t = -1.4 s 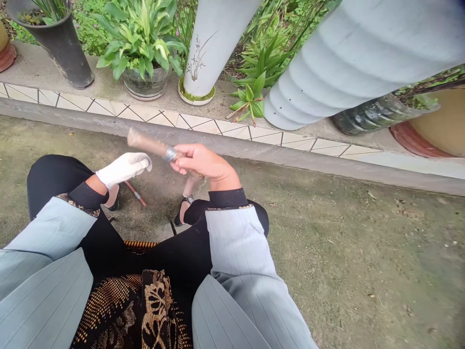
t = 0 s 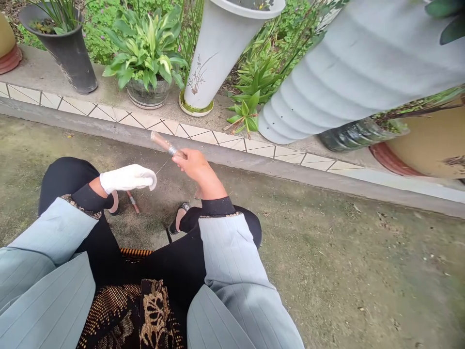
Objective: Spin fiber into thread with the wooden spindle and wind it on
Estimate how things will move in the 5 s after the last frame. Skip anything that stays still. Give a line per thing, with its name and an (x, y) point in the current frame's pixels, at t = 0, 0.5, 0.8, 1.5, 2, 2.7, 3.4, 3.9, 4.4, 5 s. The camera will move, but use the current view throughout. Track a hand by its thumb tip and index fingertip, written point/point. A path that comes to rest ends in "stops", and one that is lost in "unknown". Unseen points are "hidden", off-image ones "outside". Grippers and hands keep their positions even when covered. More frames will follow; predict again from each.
forked wooden spindle wound with gray thread: (175, 153) (159, 180) (180, 146) (168, 160) (166, 178) (173, 152) (159, 180) (179, 149) (158, 200) (174, 153)
left hand: (155, 183)/(151, 189) (150, 173)/(147, 179) (153, 178)/(149, 184) (151, 169)/(149, 177) (152, 184)/(148, 190) (157, 183)/(153, 190) (152, 175)/(149, 181) (159, 194)/(150, 205) (151, 178)/(145, 186) (161, 190)/(156, 197)
right hand: (172, 159)/(174, 162) (162, 188)/(161, 186) (173, 147)/(176, 154) (167, 170)/(169, 171) (169, 183)/(172, 184) (169, 155)/(173, 160) (162, 189)/(162, 187) (175, 152)/(176, 155) (163, 205)/(166, 205) (174, 160)/(177, 160)

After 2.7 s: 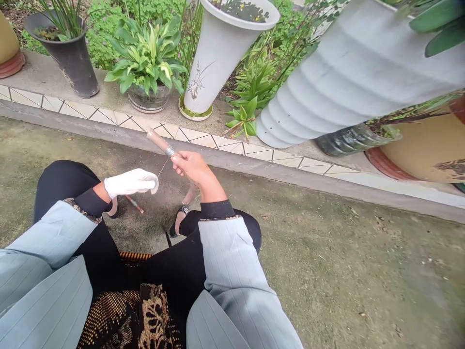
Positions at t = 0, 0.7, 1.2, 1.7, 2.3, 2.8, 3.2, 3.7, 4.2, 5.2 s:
forked wooden spindle wound with gray thread: (173, 155) (159, 183) (179, 152) (158, 203) (174, 156) (161, 200) (189, 145) (167, 190) (164, 177) (164, 179)
left hand: (158, 186)/(153, 193) (152, 178)/(149, 184) (159, 197)/(150, 208) (151, 181)/(145, 189) (162, 193)/(156, 200) (151, 186)/(146, 190) (155, 184)/(153, 191) (154, 188)/(150, 194) (152, 176)/(151, 181) (155, 178)/(151, 189)
right hand: (169, 158)/(173, 163) (162, 192)/(162, 191) (175, 156)/(176, 158) (163, 208)/(166, 208) (174, 163)/(176, 164) (168, 204)/(167, 205) (182, 150)/(184, 157) (174, 194)/(176, 194) (169, 186)/(166, 185) (167, 188)/(166, 187)

